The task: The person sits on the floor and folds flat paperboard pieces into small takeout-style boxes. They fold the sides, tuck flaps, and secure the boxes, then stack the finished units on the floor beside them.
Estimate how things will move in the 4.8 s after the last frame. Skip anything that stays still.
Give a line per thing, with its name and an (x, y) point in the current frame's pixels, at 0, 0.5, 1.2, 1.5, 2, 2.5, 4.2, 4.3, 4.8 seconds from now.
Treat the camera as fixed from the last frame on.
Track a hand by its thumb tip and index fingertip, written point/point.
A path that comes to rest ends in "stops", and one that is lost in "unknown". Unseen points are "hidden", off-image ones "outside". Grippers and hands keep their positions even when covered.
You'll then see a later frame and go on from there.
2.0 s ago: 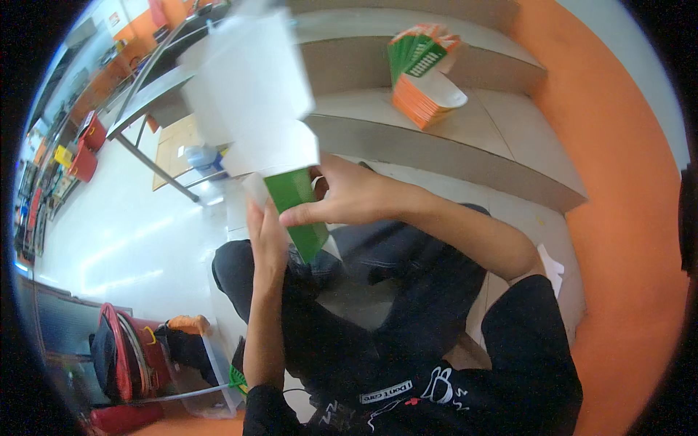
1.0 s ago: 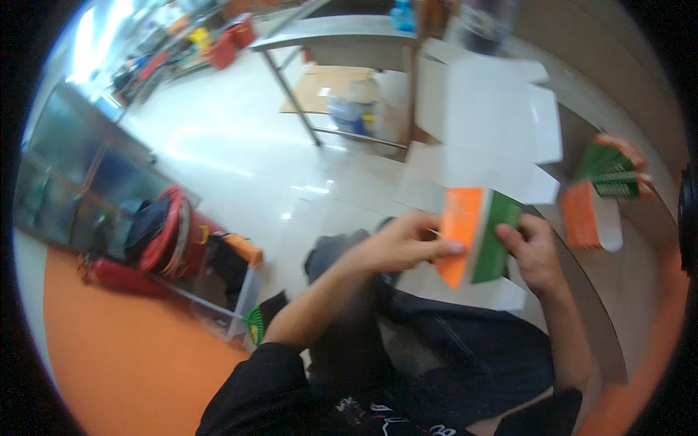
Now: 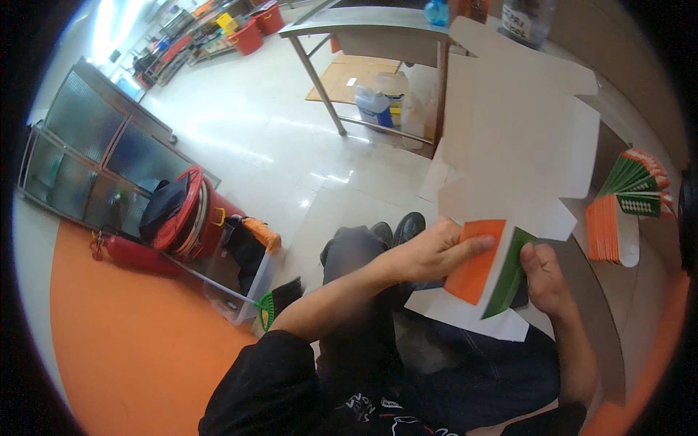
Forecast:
orange and green paperboard box: (510, 191) (515, 170) (535, 138) (549, 123) (535, 130) (529, 125) (551, 131) (554, 133) (505, 132)
left hand: (491, 239)/(476, 261) (488, 269)/(456, 278) (473, 239)/(481, 207) (479, 222)/(480, 200) (465, 191)/(470, 198) (481, 198)/(480, 202) (510, 244)/(500, 255) (508, 250)/(506, 241) (481, 188)/(501, 196)
right hand: (514, 247)/(500, 267) (511, 260)/(504, 263) (520, 242)/(528, 216) (544, 234)/(544, 221) (559, 244)/(552, 215) (569, 291)/(533, 220) (558, 233)/(553, 241) (558, 235)/(554, 246) (535, 267)/(534, 254)

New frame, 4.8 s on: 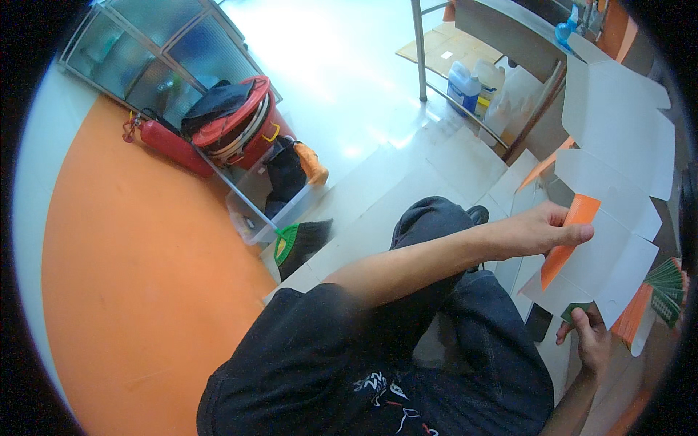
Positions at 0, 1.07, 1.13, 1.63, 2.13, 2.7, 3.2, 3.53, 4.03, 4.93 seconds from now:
orange and green paperboard box: (611, 185) (606, 229) (605, 234) (600, 237) (608, 269) (597, 265) (591, 260) (576, 268) (567, 297) (546, 309)
left hand: (586, 227)/(587, 241) (575, 232)/(577, 204) (574, 233)/(579, 203) (564, 230)/(556, 216) (581, 274)/(576, 272) (579, 275)/(554, 278) (572, 224)/(571, 201) (562, 229)/(564, 209) (572, 271)/(558, 262) (577, 265)/(562, 266)
right hand: (575, 317)/(576, 304) (604, 299)/(601, 278) (618, 301)/(612, 276) (620, 305)/(612, 284) (611, 292)/(600, 295) (594, 299)/(586, 303) (621, 300)/(604, 290) (616, 301)/(602, 271) (601, 286)/(590, 284) (619, 282)/(608, 276)

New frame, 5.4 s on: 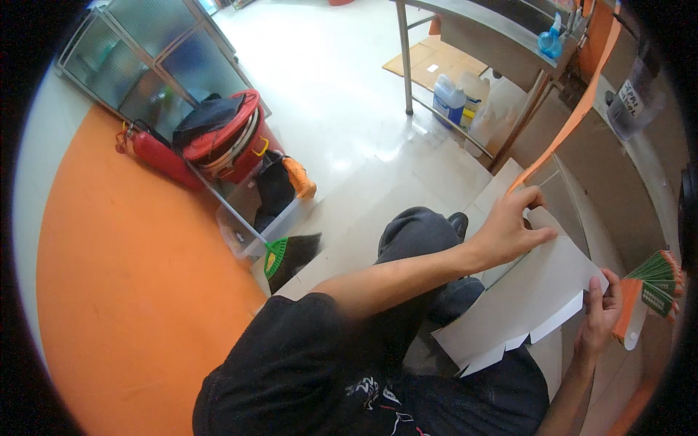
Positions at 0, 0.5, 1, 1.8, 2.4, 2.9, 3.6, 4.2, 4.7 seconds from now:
orange and green paperboard box: (523, 296) (519, 311) (521, 296) (523, 303) (514, 316) (511, 300) (517, 292) (527, 297) (527, 292)
left hand: (553, 228)/(546, 208) (553, 267)/(561, 226) (526, 224)/(540, 205) (538, 227)/(546, 211) (548, 262)/(547, 255) (529, 236)/(527, 231) (547, 249)/(551, 239) (555, 271)/(563, 260) (555, 263)/(561, 252)
right hand: (595, 282)/(594, 273) (599, 278)/(603, 277) (607, 298)/(594, 271) (585, 285)/(568, 285) (561, 286)/(552, 280) (565, 283)/(561, 266) (559, 276)/(561, 267) (572, 273)/(569, 268) (567, 276)/(567, 268)

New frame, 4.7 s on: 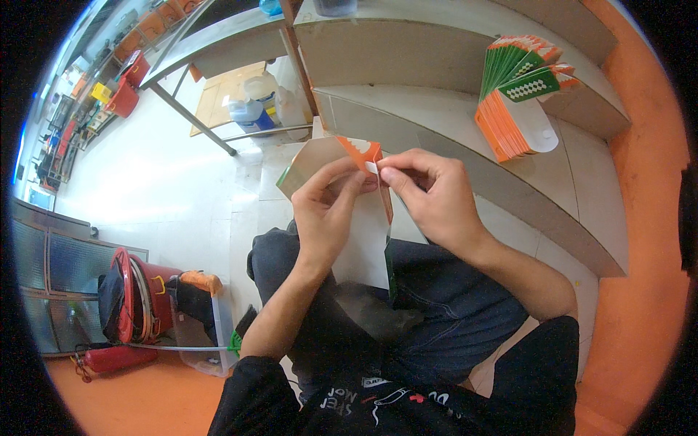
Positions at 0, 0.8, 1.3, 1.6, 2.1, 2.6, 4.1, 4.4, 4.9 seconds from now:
orange and green paperboard box: (360, 223) (363, 228) (365, 228) (365, 226) (367, 237) (364, 203) (265, 101) (260, 69) (231, 41)
left hand: (362, 176)/(361, 161) (357, 180)/(361, 166) (365, 181)/(366, 161) (366, 181)/(369, 160) (374, 189)/(373, 177) (393, 195)/(402, 166) (200, 172)/(204, 164) (238, 171)/(228, 165) (264, 192)/(248, 178)
right hand: (384, 174)/(380, 167) (381, 182)/(379, 177) (385, 179)/(387, 178) (384, 177)/(388, 179) (386, 175)/(385, 167) (401, 170)/(421, 163) (235, 225)/(257, 209) (261, 134)/(261, 141) (260, 128)/(267, 132)

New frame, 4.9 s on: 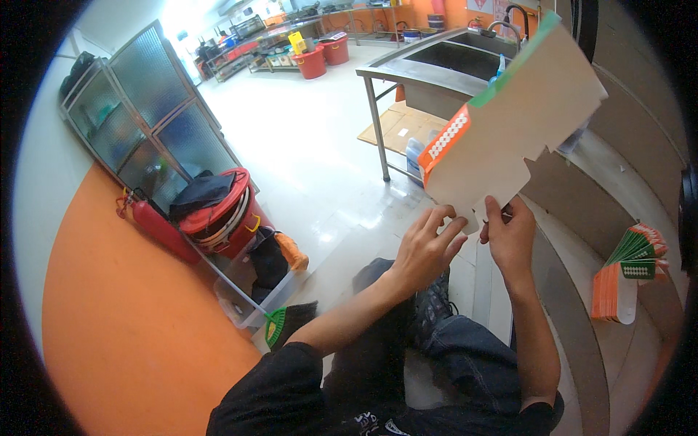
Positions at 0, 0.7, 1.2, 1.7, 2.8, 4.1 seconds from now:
orange and green paperboard box: (507, 125) (343, 181) (372, 202) (377, 194) (387, 223) (491, 253)
left hand: (460, 240)/(461, 224) (443, 222)/(446, 219) (446, 227)/(454, 224) (448, 228)/(454, 227) (451, 231)/(457, 228) (505, 186)/(506, 194)
right hand: (489, 199)/(489, 203) (457, 227)/(456, 211) (463, 230)/(461, 211) (462, 231)/(462, 216) (457, 229)/(463, 221) (537, 178)/(529, 199)

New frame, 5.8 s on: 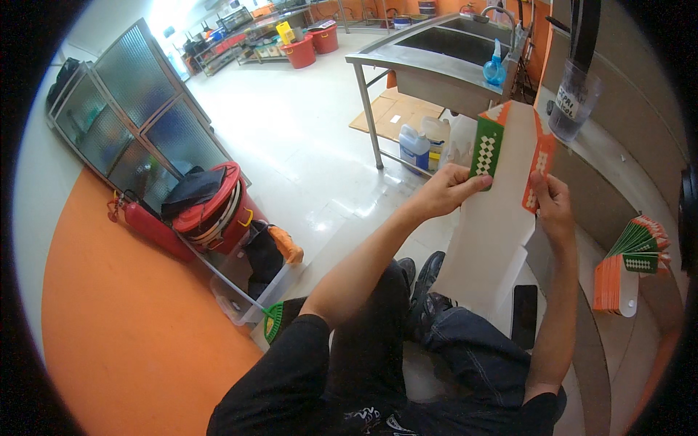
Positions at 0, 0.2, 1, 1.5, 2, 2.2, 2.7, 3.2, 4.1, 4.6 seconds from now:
orange and green paperboard box: (496, 213) (498, 192) (521, 149) (509, 159) (476, 157) (474, 150) (477, 159) (492, 156) (490, 154) (483, 153)
left hand: (488, 177)/(484, 194) (475, 165)/(475, 178) (498, 212)/(498, 203) (509, 199)/(506, 190) (470, 163)/(467, 161) (472, 162)/(468, 159) (494, 177)/(493, 166) (496, 172)/(500, 163) (500, 174)/(502, 165) (495, 170)/(496, 161)
right hand: (530, 174)/(522, 190) (521, 179)/(517, 190) (522, 165)/(520, 167) (508, 175)/(511, 171) (480, 196)/(498, 169) (484, 191)/(498, 174) (510, 171)/(510, 168) (509, 171)/(509, 172) (512, 172)/(515, 171) (512, 172)/(512, 165)

